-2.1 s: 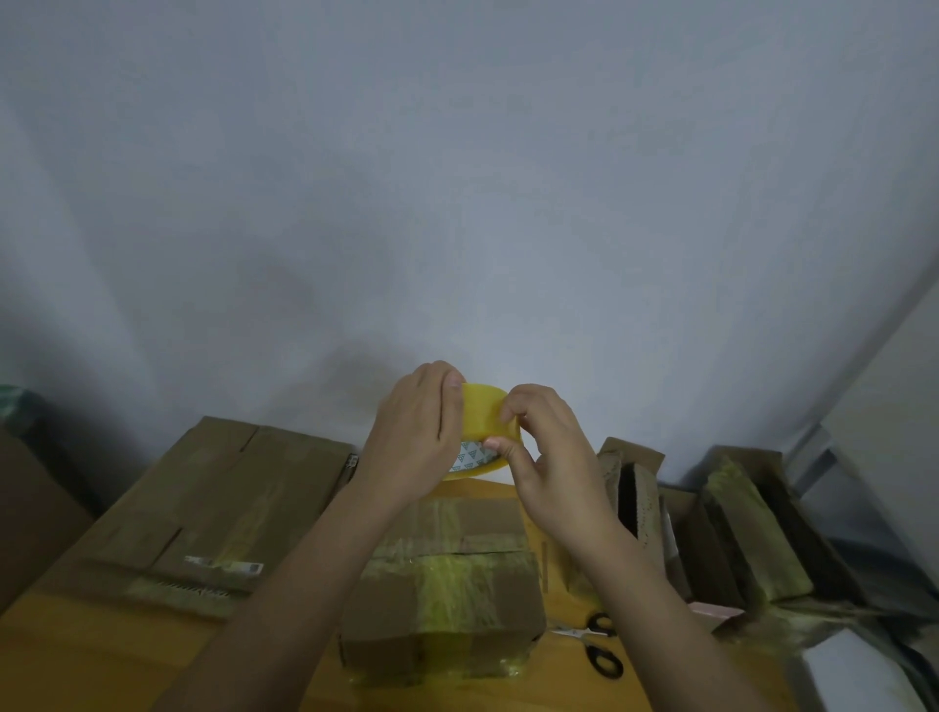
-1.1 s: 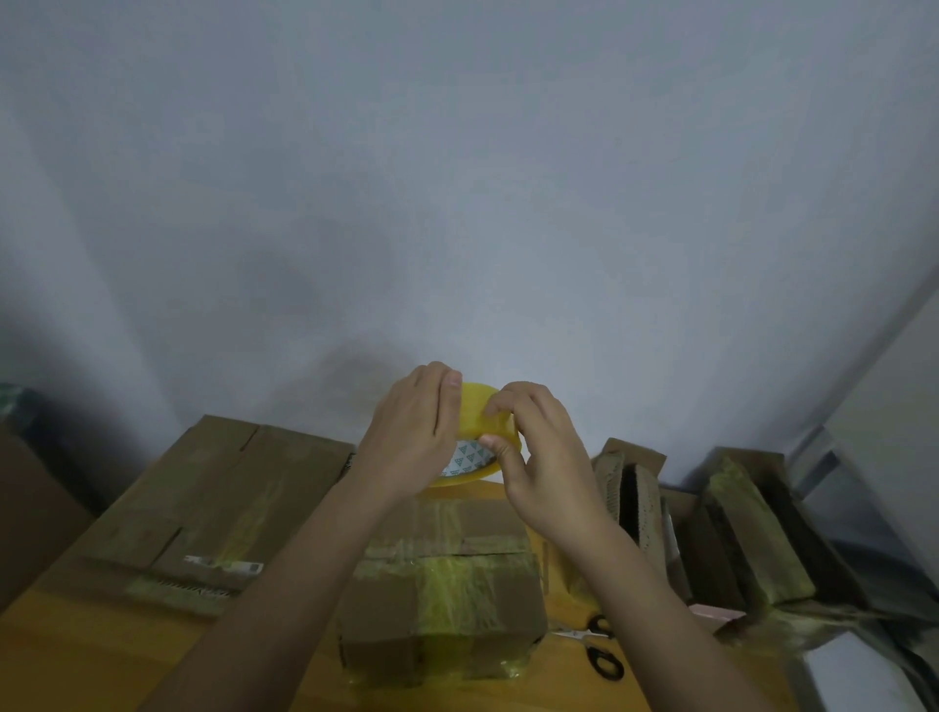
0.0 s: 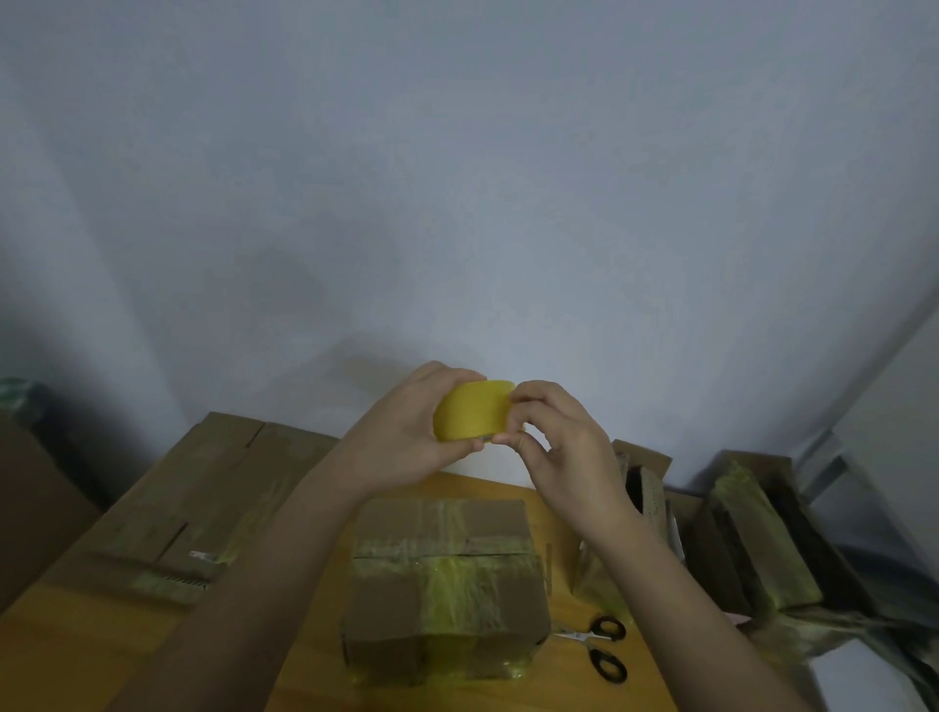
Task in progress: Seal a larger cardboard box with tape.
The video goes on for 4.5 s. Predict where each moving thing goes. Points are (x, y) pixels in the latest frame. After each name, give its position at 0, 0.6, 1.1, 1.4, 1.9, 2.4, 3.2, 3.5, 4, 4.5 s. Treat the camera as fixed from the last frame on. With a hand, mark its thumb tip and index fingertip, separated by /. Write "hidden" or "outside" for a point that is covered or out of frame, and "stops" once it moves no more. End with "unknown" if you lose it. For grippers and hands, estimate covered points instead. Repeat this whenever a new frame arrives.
yellow packing tape roll: (469, 411) (473, 407) (471, 404) (473, 401) (474, 404) (475, 406) (472, 408) (470, 412) (466, 425) (468, 436)
left hand: (486, 438)/(488, 376) (494, 434)/(493, 371) (494, 430)/(490, 370) (497, 425)/(491, 367) (500, 428)/(491, 367) (502, 428)/(493, 369) (498, 432)/(489, 373) (499, 434)/(490, 379) (492, 451)/(490, 389) (502, 458)/(500, 397)
right hand: (498, 426)/(511, 434) (504, 421)/(513, 428) (503, 414)/(509, 421) (507, 413)/(509, 410) (506, 414)/(509, 416) (510, 419)/(513, 419) (515, 411)/(503, 408) (511, 408)/(501, 410) (514, 421)/(512, 430) (521, 439)/(522, 442)

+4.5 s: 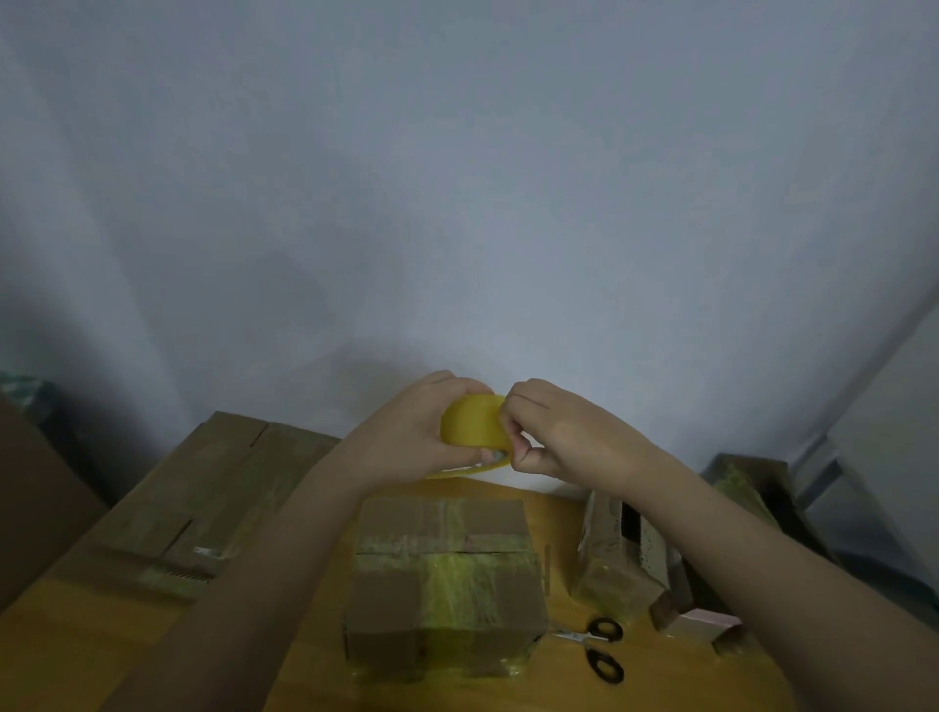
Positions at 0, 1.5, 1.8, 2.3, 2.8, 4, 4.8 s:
yellow packing tape roll: (468, 432) (463, 456) (465, 440) (460, 430) (461, 436) (462, 440) (464, 466)
left hand: (500, 453)/(499, 395) (492, 456)/(490, 401) (497, 443)/(488, 387) (491, 435)/(482, 375) (496, 440)/(488, 382) (495, 447)/(488, 393) (497, 464)/(500, 423)
right hand: (519, 435)/(520, 438) (503, 432)/(492, 421) (505, 416)/(498, 423) (500, 420)/(489, 410) (510, 413)/(513, 428) (501, 430)/(507, 435) (493, 443)/(504, 445)

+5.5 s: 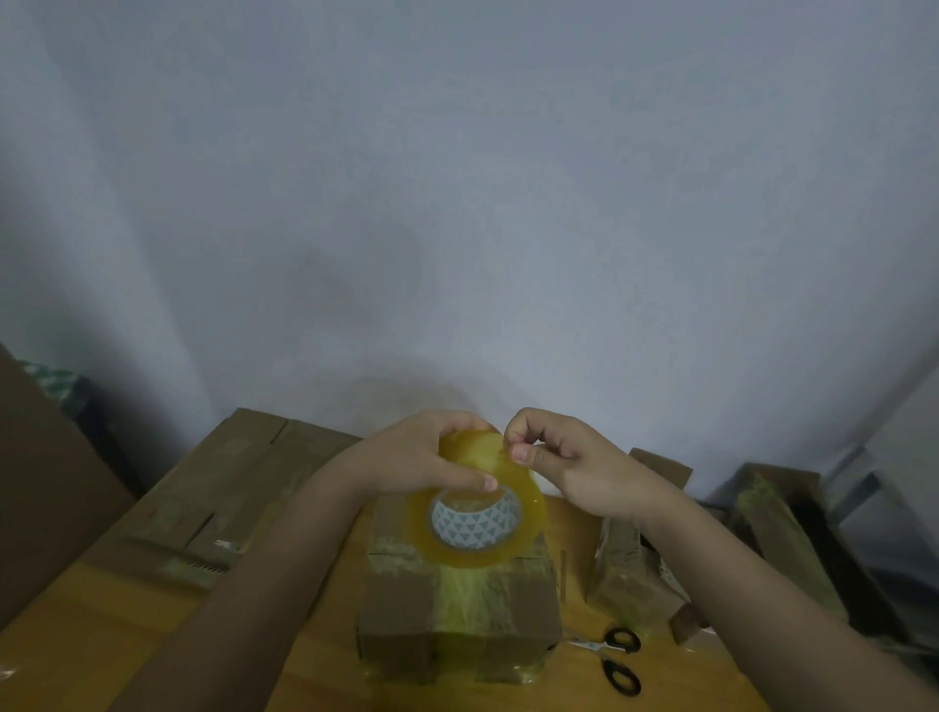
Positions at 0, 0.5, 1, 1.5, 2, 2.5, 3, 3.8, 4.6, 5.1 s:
yellow packing tape roll: (474, 501) (468, 482) (465, 478) (479, 475) (483, 453) (486, 503) (503, 522) (518, 500) (550, 526) (493, 541)
left hand: (498, 480)/(507, 443) (497, 479)/(501, 434) (501, 478)/(497, 450) (507, 465)/(508, 426) (489, 439)/(479, 391) (466, 487)/(473, 439) (516, 467)/(507, 465) (498, 395)/(505, 408) (311, 403)/(321, 408) (315, 540)/(291, 546)
right hand: (505, 447)/(513, 460) (504, 453)/(503, 467) (488, 472)/(496, 464) (476, 460)/(514, 470) (552, 357)/(563, 400) (499, 367)/(525, 402) (478, 371)/(506, 400) (482, 493)/(488, 469) (498, 484)/(522, 486) (437, 526)/(468, 502)

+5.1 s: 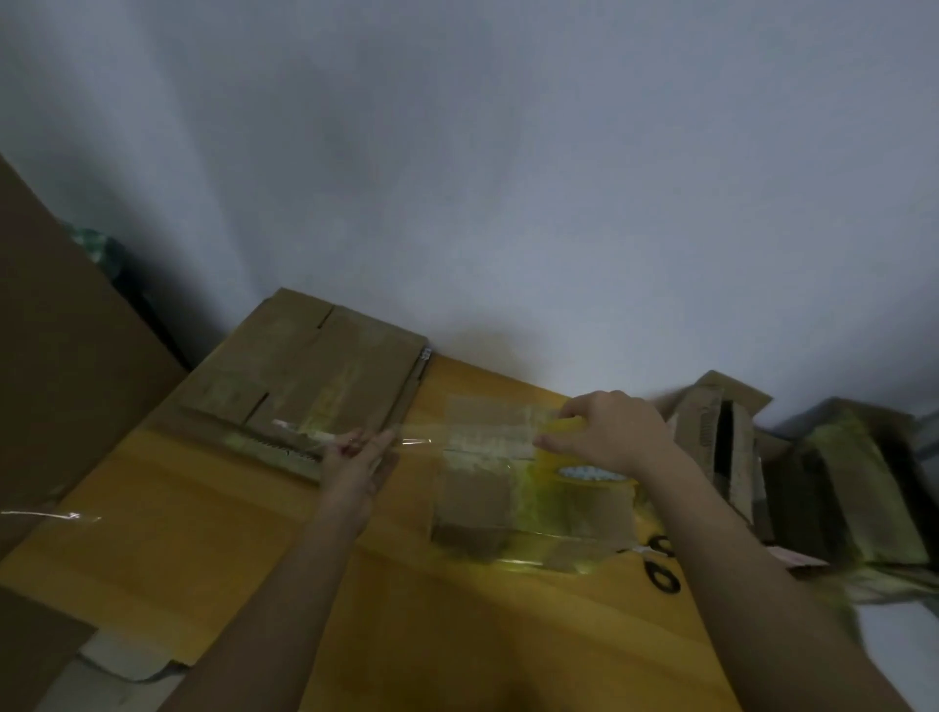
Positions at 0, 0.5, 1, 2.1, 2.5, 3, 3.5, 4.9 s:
yellow packing tape roll: (585, 455) (588, 450) (586, 452) (583, 452) (595, 451) (642, 450) (688, 465) (664, 504)
left hand: (390, 434)/(365, 436) (413, 444)/(385, 439) (421, 463)/(384, 458) (439, 451)/(447, 476) (522, 525)/(500, 404) (541, 508)/(503, 399) (543, 509)/(505, 403) (575, 460)/(547, 419)
right hand: (530, 435)/(555, 412) (532, 427)/(559, 408) (530, 427)/(557, 407) (523, 428)/(552, 406) (579, 425)/(584, 425) (592, 412)/(650, 431) (671, 430)/(682, 460) (622, 476)/(672, 486)

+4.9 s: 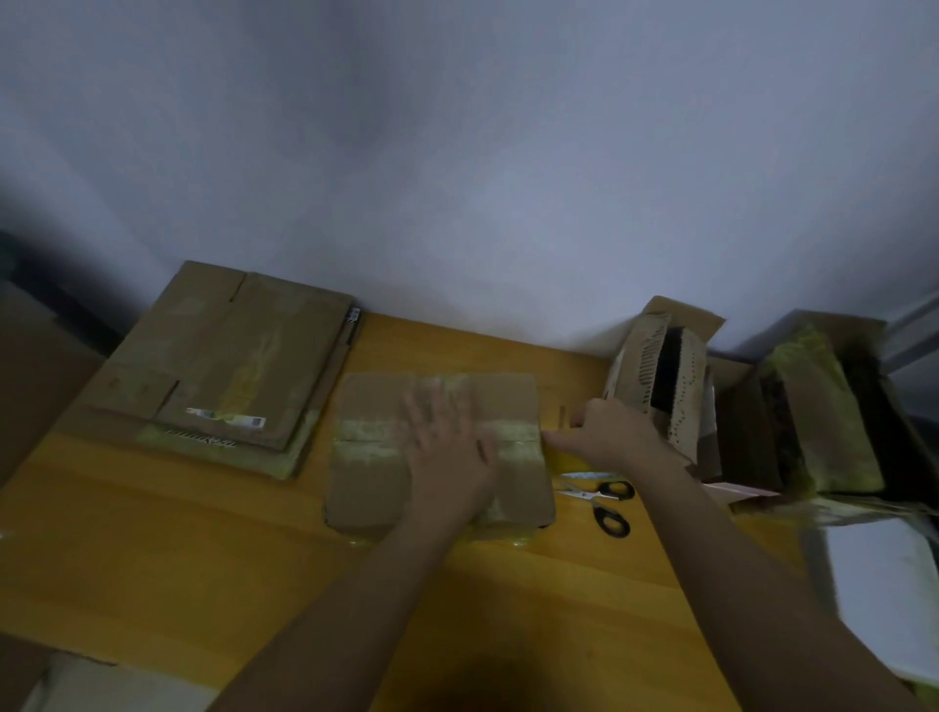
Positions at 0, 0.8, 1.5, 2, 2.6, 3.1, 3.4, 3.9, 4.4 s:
yellow packing tape roll: (585, 458) (511, 523) (521, 576) (532, 582) (526, 576) (529, 579) (528, 576) (522, 581) (499, 603)
closed cardboard box with yellow tape: (439, 455) (410, 421) (410, 401) stops
black-handled scissors: (602, 501) (602, 501) (602, 501) (602, 501) (584, 505) (551, 500) (525, 499) (530, 499) (535, 510)
left hand: (484, 421)/(453, 378) (443, 389)/(446, 347) (480, 409)/(464, 359) (507, 540)/(471, 552) (510, 536)/(498, 522) (502, 545)/(503, 537) (501, 548)/(501, 540) (499, 541)/(507, 543) (491, 553)/(493, 565)
right hand: (541, 431)/(592, 438) (497, 524)/(504, 523) (511, 554)/(516, 539) (529, 555)/(514, 539) (595, 508)/(600, 493) (561, 533)/(553, 484) (531, 528)/(532, 492) (536, 522)/(548, 481) (538, 536)/(557, 496)

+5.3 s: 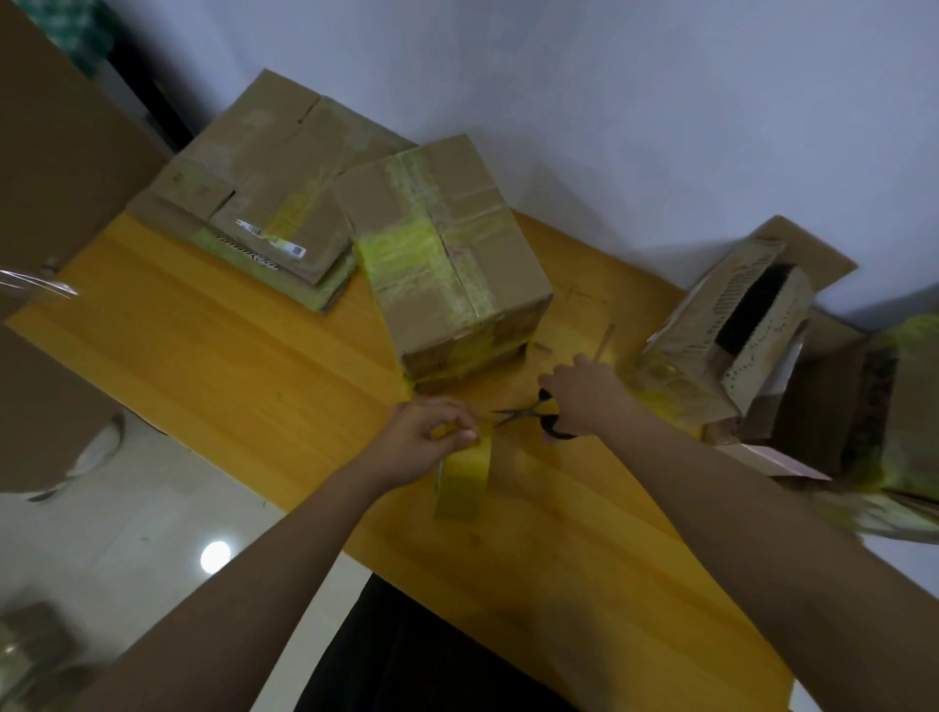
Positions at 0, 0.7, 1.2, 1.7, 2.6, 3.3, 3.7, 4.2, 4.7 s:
yellow packing tape roll: (464, 474) (434, 482) (385, 429) (378, 402) (368, 399) (387, 393) (392, 389) (358, 396) (452, 360)
closed cardboard box with yellow tape: (442, 261) (442, 261) (442, 261) (442, 261) (442, 261) (442, 261) (442, 261) (421, 249) (364, 237)
left hand: (478, 433)/(479, 442) (451, 430)/(454, 437) (439, 366)/(440, 373) (428, 366)/(430, 370) (420, 362)/(421, 369) (426, 364)/(428, 367) (431, 363)/(434, 367) (405, 365)/(414, 368) (449, 276)/(463, 269)
right hand: (548, 418)/(550, 381) (499, 351)/(496, 333) (468, 356)/(480, 343) (481, 352)/(486, 349) (464, 365)/(440, 366) (533, 332)/(452, 358) (522, 314)/(476, 339) (472, 270)/(509, 277) (486, 302)/(480, 335)

